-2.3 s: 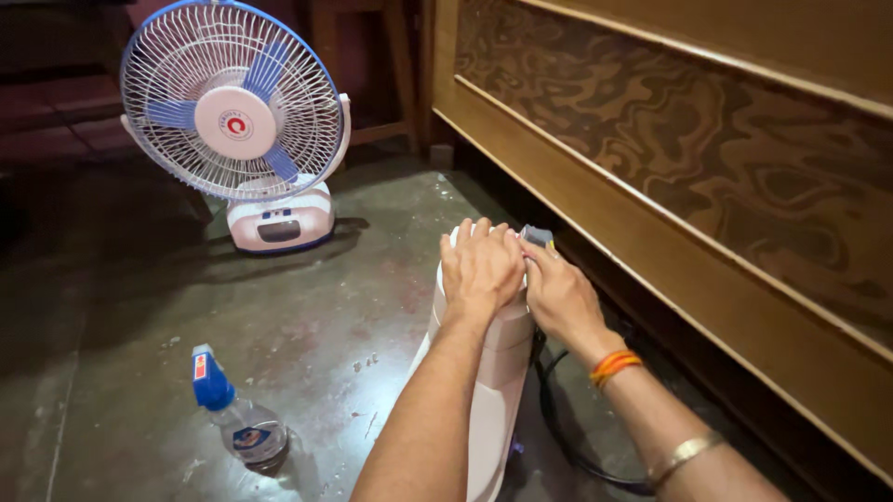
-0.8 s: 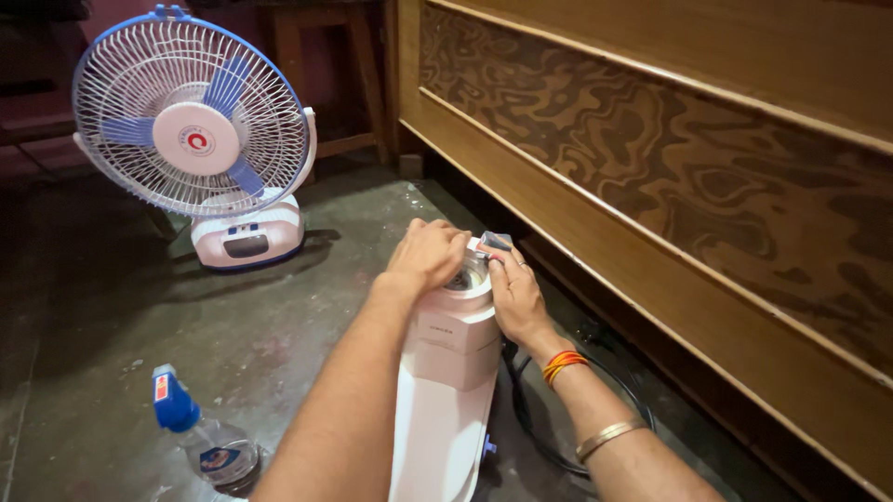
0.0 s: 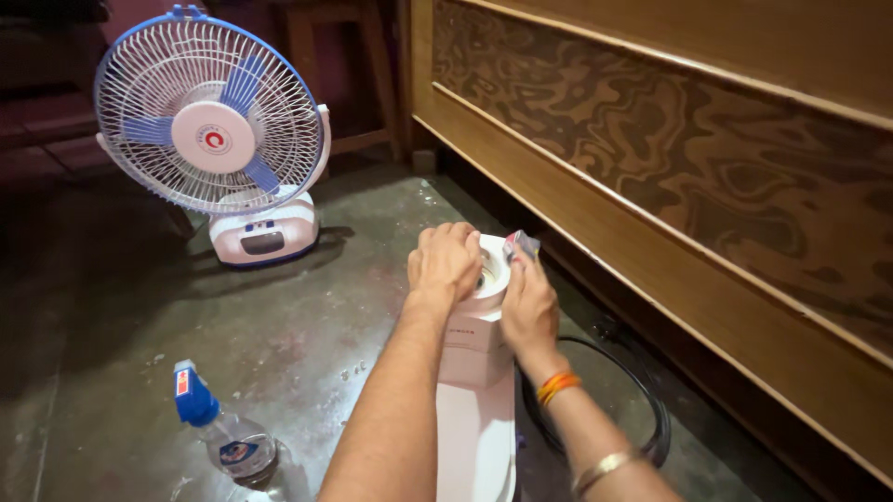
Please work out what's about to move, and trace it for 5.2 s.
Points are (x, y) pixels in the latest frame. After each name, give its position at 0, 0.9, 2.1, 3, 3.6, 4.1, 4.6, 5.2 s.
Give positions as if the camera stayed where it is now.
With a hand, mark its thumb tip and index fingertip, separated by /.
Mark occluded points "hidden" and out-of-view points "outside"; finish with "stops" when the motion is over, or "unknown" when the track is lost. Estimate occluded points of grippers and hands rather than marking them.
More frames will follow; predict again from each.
grey printed cloth with yellow skull: (522, 247) (515, 298) (364, 320) (414, 280) (422, 258) (449, 248) (439, 288) (441, 292)
left hand: (474, 234)/(470, 233) (473, 233)/(471, 234) (400, 314)/(387, 312) (468, 285)/(465, 277) (452, 274)/(451, 256) (459, 244)/(453, 229) (429, 277)/(416, 264) (438, 225)/(449, 232)
right hand: (518, 265)/(514, 247) (496, 321)/(512, 296) (461, 243)/(474, 220) (475, 238)/(472, 232) stops

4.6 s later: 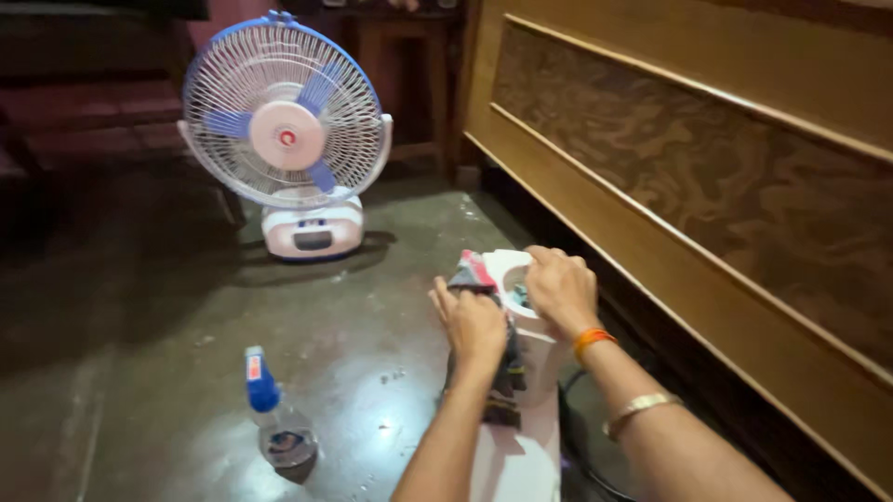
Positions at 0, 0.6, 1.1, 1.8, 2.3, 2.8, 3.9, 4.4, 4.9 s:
grey printed cloth with yellow skull: (483, 307) (481, 311) (506, 395) (486, 391) (467, 354) (467, 395) (483, 385) (430, 408) (470, 321)
left hand: (474, 295)/(462, 281) (487, 245)/(494, 253) (477, 289)/(474, 289) (460, 332)/(471, 339) (464, 273)/(485, 283) (460, 319)/(465, 320) (480, 266)/(481, 260) (453, 325)/(463, 335) (463, 262)/(487, 269)
right hand: (534, 262)/(529, 255) (531, 262)/(527, 257) (531, 261)/(526, 255) (528, 263)/(525, 257) (529, 263)/(526, 257) (524, 262)/(523, 256) (519, 261)/(513, 252) stops

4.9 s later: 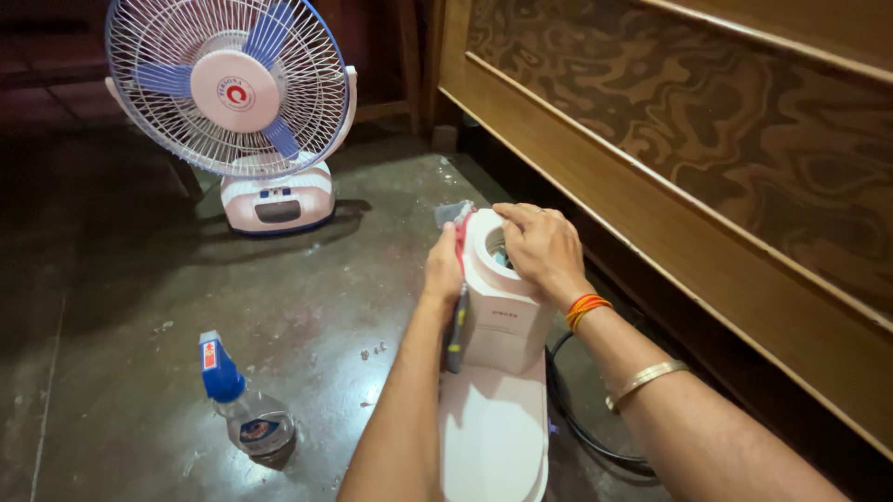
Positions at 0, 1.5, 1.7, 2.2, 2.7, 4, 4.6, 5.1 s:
grey printed cloth with yellow skull: (456, 286) (421, 401) (410, 449) (403, 411) (397, 463) (396, 432) (398, 421) (405, 448)
left hand: (447, 223)/(473, 229) (456, 336)/(451, 355) (483, 407)/(449, 399) (438, 333)/(438, 358) (451, 386)/(444, 403) (445, 360)/(435, 354) (450, 350)/(438, 347) (461, 396)/(434, 352)

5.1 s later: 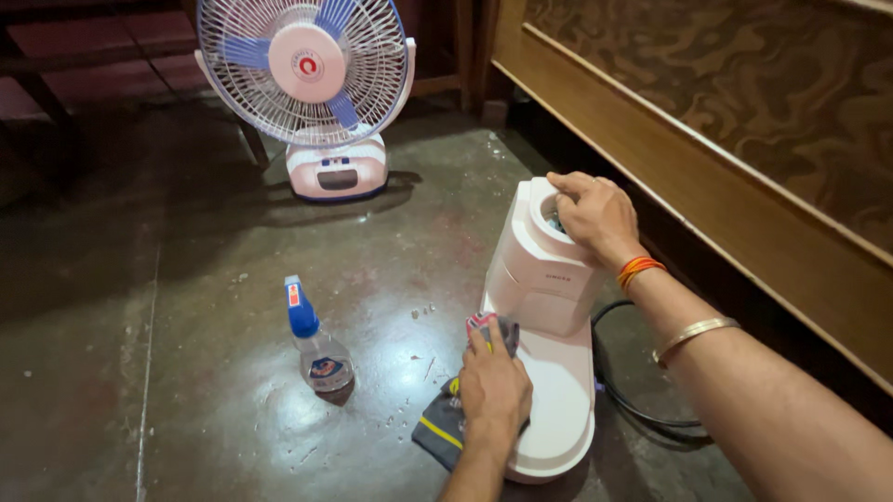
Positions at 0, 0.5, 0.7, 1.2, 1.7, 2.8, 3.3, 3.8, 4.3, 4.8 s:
grey printed cloth with yellow skull: (458, 400) (450, 376) (454, 398) (456, 369) (448, 342) (493, 343) (500, 347) (501, 336) (503, 329) (502, 312)
left hand: (511, 358)/(487, 316) (509, 331)/(491, 325) (521, 373)/(493, 349) (514, 344)/(497, 320) (511, 331)/(497, 301) (472, 336)/(446, 330) (473, 330)/(488, 339) (444, 331)/(428, 338) (466, 339)/(464, 332) (459, 322)/(454, 307)
right hand: (562, 196)/(551, 178) (564, 262)/(582, 225) (564, 341)/(596, 291) (555, 351)/(575, 320) (550, 329)/(560, 304) (521, 355)/(540, 352) (551, 359)/(562, 355) (464, 400)/(478, 333) (515, 324)/(525, 316) (480, 347)/(476, 308)

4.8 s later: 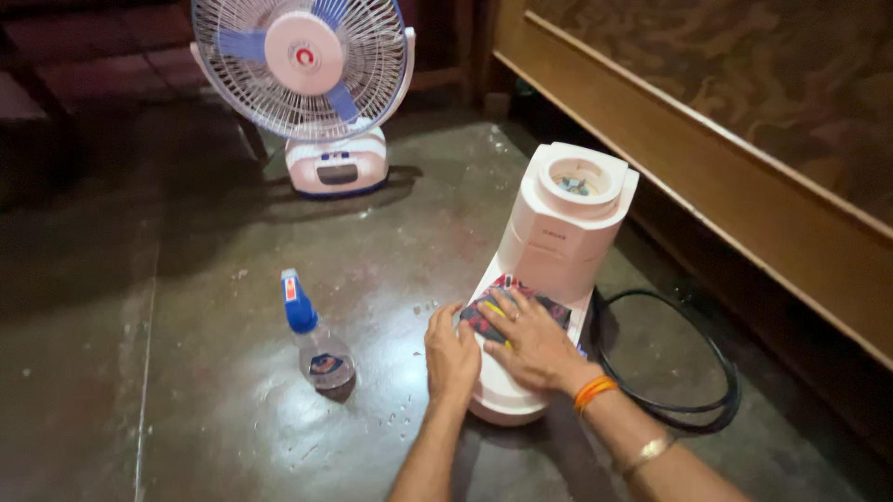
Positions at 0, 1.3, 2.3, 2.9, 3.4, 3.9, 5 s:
grey printed cloth with yellow skull: (508, 310) (520, 312) (455, 291) (517, 256) (532, 334) (496, 281) (521, 309)
clear spray bottle with blue nozzle: (317, 340) (317, 340) (394, 354) (331, 332) stops
left hand: (463, 320)/(458, 304) (468, 322)/(457, 319) (416, 335)/(413, 323) (353, 298)/(316, 279) (340, 316)/(274, 320) (470, 310)/(452, 306) (469, 317)/(457, 311)
right hand: (485, 346)/(481, 305) (501, 342)/(498, 307) (478, 263)/(457, 269) (515, 303)/(502, 275) (505, 371)/(504, 334) (469, 298)/(467, 274) (528, 308)/(538, 291)

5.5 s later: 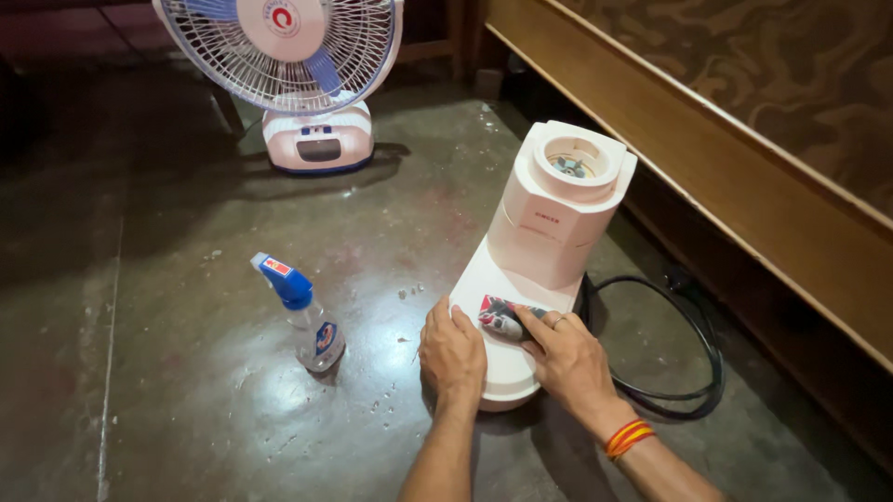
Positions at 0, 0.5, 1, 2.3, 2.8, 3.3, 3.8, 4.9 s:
grey printed cloth with yellow skull: (508, 318) (490, 273) (475, 254) (485, 261) (490, 290) (489, 266) (516, 191) (544, 164)
right hand: (522, 342)/(517, 314) (496, 299)/(492, 283) (484, 278)/(480, 259) (485, 286)/(488, 271) (496, 326)/(490, 302) (493, 288)/(488, 268) (539, 217)/(529, 186) (567, 192)/(551, 160)

